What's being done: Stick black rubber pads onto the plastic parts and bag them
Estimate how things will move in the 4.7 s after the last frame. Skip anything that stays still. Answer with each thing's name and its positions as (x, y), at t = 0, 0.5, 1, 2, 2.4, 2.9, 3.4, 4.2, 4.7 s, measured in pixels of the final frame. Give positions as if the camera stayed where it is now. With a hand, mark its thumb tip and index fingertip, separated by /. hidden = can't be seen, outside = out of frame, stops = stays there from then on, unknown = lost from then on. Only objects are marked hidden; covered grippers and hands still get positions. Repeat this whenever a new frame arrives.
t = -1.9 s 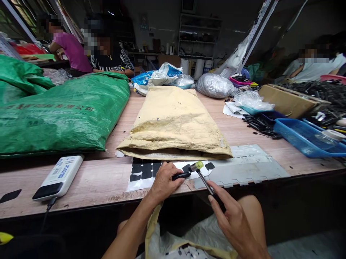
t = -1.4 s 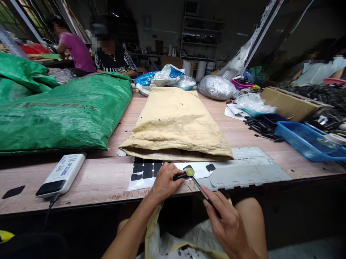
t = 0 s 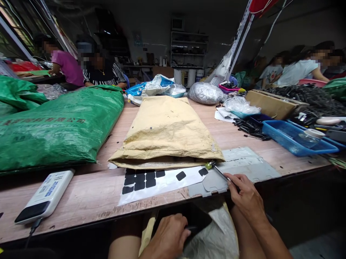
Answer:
small mallet with yellow and black head: (226, 178) (226, 179) (225, 176) (215, 192) (199, 191) (199, 192) (227, 181) (229, 173) (229, 174)
black plastic part: hidden hidden hidden (180, 175) (178, 178) (177, 177) (179, 176) (194, 209) hidden
left hand: (187, 233)/(188, 236) (190, 179)/(191, 179) (182, 149)/(180, 147) (179, 180)/(180, 175) (178, 181)/(180, 177) (179, 180)/(181, 176) (174, 181)/(178, 176) (189, 213)/(192, 209) (190, 235)/(193, 224)
right hand: (230, 182)/(224, 174) (230, 182)/(225, 174) (230, 181)/(225, 173) (218, 196)/(214, 191) (202, 197)/(195, 184) (203, 196)/(196, 183) (230, 185)/(226, 177) (231, 175)/(228, 167) (231, 176)/(228, 167)

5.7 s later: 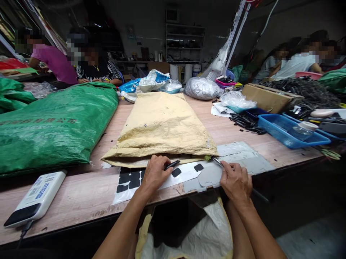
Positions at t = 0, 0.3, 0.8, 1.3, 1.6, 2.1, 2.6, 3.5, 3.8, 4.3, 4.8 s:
small mallet with yellow and black head: (224, 168) (224, 167) (211, 181) (194, 189) (197, 188) (231, 176) (230, 167) stops
black plastic part: (172, 165) (177, 174) (179, 176) (176, 176) (176, 176) (179, 172) (179, 173) hidden hidden hidden hidden
left hand: (171, 168)/(171, 166) (177, 179)/(177, 175) (176, 181)/(178, 176) (177, 181)/(177, 178) (176, 180)/(178, 176) (176, 172)/(177, 178) (175, 170)/(172, 181) (190, 216)/(193, 217) (175, 155)/(177, 153) (187, 145)/(182, 146) (179, 169)/(177, 168)
right hand: (226, 169)/(223, 162) (225, 170)/(224, 165) (212, 184)/(211, 177) (197, 188)/(188, 177) (202, 188)/(192, 176) (234, 179)/(227, 167) (231, 169)/(227, 161) (231, 169)/(226, 160) stops

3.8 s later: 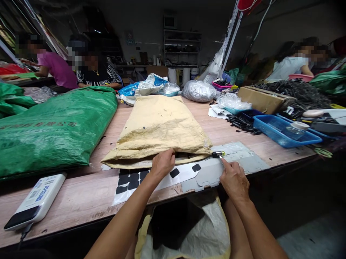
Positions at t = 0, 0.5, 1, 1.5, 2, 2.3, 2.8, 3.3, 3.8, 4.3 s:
small mallet with yellow and black head: (225, 165) (225, 166) (225, 165) (224, 176) (190, 189) (195, 185) (220, 174) (224, 167) stops
black plastic part: hidden hidden (178, 168) (176, 174) (175, 175) (176, 174) (176, 173) (176, 171) (178, 197) hidden
left hand: (174, 156)/(175, 154) (185, 146)/(180, 147) (177, 169)/(175, 168) (176, 176)/(176, 173) (176, 177)/(176, 175) (176, 177)/(177, 174) (177, 176)/(177, 174) (175, 169)/(175, 177) (184, 202)/(183, 200) (187, 233)/(188, 225)
right hand: (227, 169)/(222, 159) (227, 169)/(222, 158) (226, 169)/(222, 158) (221, 175)/(221, 163) (192, 190)/(184, 175) (195, 188)/(188, 173) (219, 176)/(215, 164) (226, 169)/(221, 161) stops

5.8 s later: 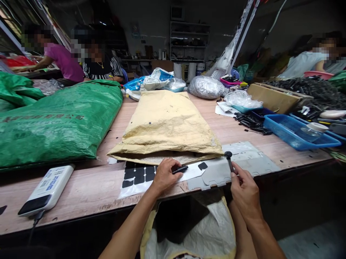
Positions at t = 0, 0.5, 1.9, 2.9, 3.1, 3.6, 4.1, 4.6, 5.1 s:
small mallet with yellow and black head: (234, 174) (198, 186) (226, 171) (227, 171) (227, 171) (226, 171) (226, 171) (219, 180) (195, 185)
black plastic part: hidden hidden hidden hidden hidden hidden (177, 157) (178, 170) (177, 171)
left hand: (180, 173)/(181, 169) (181, 174)/(182, 168) (180, 167)/(182, 171) (188, 228)/(189, 229) (197, 227)/(199, 225) (176, 143)/(177, 140) (178, 160)/(178, 157) (179, 173)/(180, 170) (179, 174)/(178, 173)
right hand: (232, 173)/(230, 162) (199, 184)/(191, 173) (229, 173)/(224, 163) (228, 172)/(223, 161) (228, 172)/(223, 161) (227, 171)/(222, 161) (228, 171)/(222, 161) (219, 181)/(214, 169) (195, 184)/(186, 172)

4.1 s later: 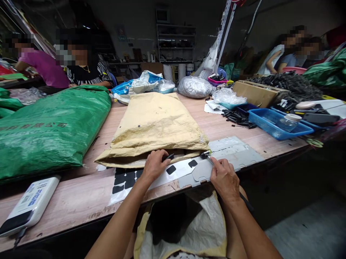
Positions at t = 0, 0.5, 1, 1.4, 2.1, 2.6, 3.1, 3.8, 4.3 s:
small mallet with yellow and black head: (215, 166) (207, 175) (184, 183) (187, 180) (210, 169) stops
black plastic part: (168, 158) (169, 170) (168, 172) (170, 170) (170, 170) (171, 169) hidden hidden hidden
left hand: (169, 160)/(169, 157) (170, 173)/(171, 170) (170, 174)/(169, 173) (170, 174)/(170, 170) (170, 170)/(171, 171) (170, 169)/(171, 173) (178, 224)/(180, 224) (188, 151)/(184, 148) (173, 168)/(175, 164)
right hand: (216, 167)/(211, 157) (207, 176)/(202, 166) (184, 182)/(175, 171) (188, 178)/(180, 167) (212, 170)/(204, 163) (210, 165)/(206, 160) stops

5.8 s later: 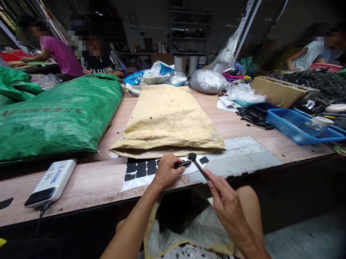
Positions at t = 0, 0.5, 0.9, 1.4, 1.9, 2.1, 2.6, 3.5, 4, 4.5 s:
small mallet with yellow and black head: (208, 178) (223, 173) (238, 168) (234, 160) (233, 160) (233, 160) (232, 159) (232, 158) (232, 158) (241, 168)
black plastic part: hidden hidden hidden hidden hidden hidden hidden hidden (180, 152) (181, 165)
left hand: (182, 167)/(184, 165) (180, 168)/(182, 163) (182, 167)/(182, 163) (186, 166)/(185, 167) (187, 217)/(187, 215) (189, 221)/(190, 214) (160, 141)/(160, 130) (182, 147)/(177, 152) (179, 155)/(179, 151) (179, 168)/(179, 165)
right hand: (210, 184)/(204, 170) (225, 176)/(224, 166) (242, 172)/(241, 166) (233, 160)/(233, 154) (233, 161)/(233, 154) (233, 161)/(233, 154) (232, 160)/(232, 155) (233, 161)/(233, 154) (233, 160)/(233, 154) (238, 166)/(240, 157)

